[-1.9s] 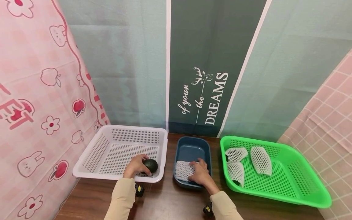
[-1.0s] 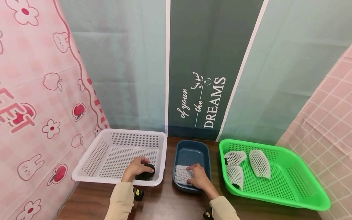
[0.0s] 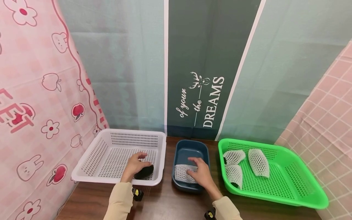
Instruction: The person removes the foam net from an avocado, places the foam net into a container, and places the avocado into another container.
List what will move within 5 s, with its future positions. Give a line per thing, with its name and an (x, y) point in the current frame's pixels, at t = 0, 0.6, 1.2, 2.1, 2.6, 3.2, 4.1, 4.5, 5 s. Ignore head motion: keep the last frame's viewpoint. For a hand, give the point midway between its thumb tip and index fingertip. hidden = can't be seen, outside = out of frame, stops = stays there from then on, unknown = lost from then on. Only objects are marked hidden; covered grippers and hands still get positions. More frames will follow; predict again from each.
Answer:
left hand: (152, 161) (153, 149) (159, 146) (171, 153) (178, 156) (184, 160) (197, 167) (202, 170) (208, 174)
right hand: (191, 167) (193, 160) (198, 157) (216, 155) (225, 154) (235, 154) (249, 155) (253, 153) (261, 151)

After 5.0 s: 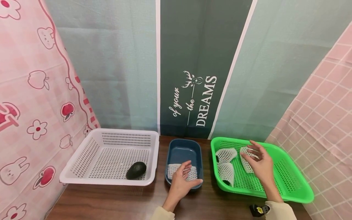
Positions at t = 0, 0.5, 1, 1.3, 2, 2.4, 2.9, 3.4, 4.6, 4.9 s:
left hand: (200, 172) (206, 176) (210, 178) (215, 180) (219, 180) (221, 179) (223, 174) (224, 173) stops
right hand: (251, 149) (257, 147) (258, 148) (258, 148) (260, 148) (261, 148) (263, 151) (260, 154) (256, 160) (255, 159)

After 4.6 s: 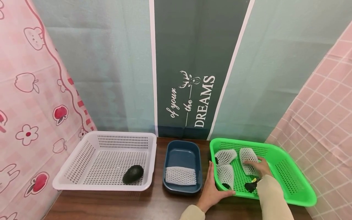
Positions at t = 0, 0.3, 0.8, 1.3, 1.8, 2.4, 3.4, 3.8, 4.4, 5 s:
white foam net: (249, 161) (249, 161) (251, 161) (252, 160) (255, 156) (254, 154) (250, 150) (248, 149) (242, 153) (237, 157)
dark green avocado: (249, 161) (249, 161) (251, 160) (252, 159) (255, 156) (254, 154) (250, 149) (248, 149) (242, 153) (236, 156)
left hand: (227, 177) (226, 177) (226, 177) (227, 177) (226, 175) (225, 171) (219, 167) (217, 165) (215, 166) (211, 166)
right hand: (257, 161) (255, 160) (258, 160) (258, 160) (259, 156) (261, 153) (258, 147) (255, 147) (247, 152) (241, 156)

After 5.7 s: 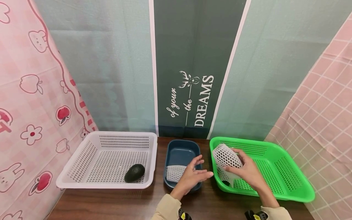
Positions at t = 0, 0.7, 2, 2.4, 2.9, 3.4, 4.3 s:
white foam net: (228, 161) (221, 166) (210, 170) (208, 170) (204, 170) (197, 172) (184, 187)
dark green avocado: (228, 160) (221, 166) (210, 170) (208, 170) (204, 170) (197, 172) (184, 187)
left hand: (210, 165) (209, 163) (209, 167) (204, 165) (198, 166) (190, 169) (177, 186)
right hand: (232, 159) (225, 166) (217, 171) (220, 166) (217, 167) (209, 170) (196, 185)

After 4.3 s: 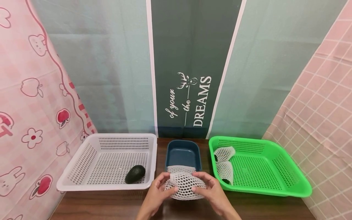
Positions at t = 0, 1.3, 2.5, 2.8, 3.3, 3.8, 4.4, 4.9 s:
white foam net: (185, 186) (181, 206) (180, 207) (181, 207) (183, 207) (187, 206) (192, 205) (198, 206)
dark green avocado: (185, 186) (181, 206) (180, 207) (180, 207) (180, 207) (175, 203) (169, 201) (158, 203)
left hand: (178, 185) (175, 206) (169, 203) (173, 207) (175, 207) (174, 205) (167, 202) (156, 205)
right hand: (197, 184) (192, 203) (192, 202) (193, 202) (193, 202) (199, 200) (204, 199) (215, 199)

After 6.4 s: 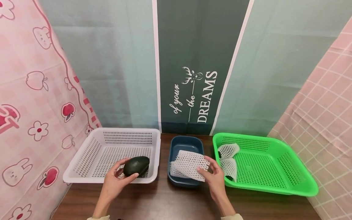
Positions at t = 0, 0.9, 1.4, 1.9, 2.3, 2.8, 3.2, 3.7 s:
white foam net: (191, 166) (185, 163) stops
dark green avocado: (136, 166) (127, 154) (127, 153) (126, 158) (127, 162) (127, 165) stops
left hand: (135, 168) (129, 156) (130, 153) (128, 161) (127, 166) (128, 168) (129, 167) (125, 160)
right hand: (206, 164) (196, 158) (191, 160) (190, 164) (189, 166) (189, 161) (191, 157) (193, 156)

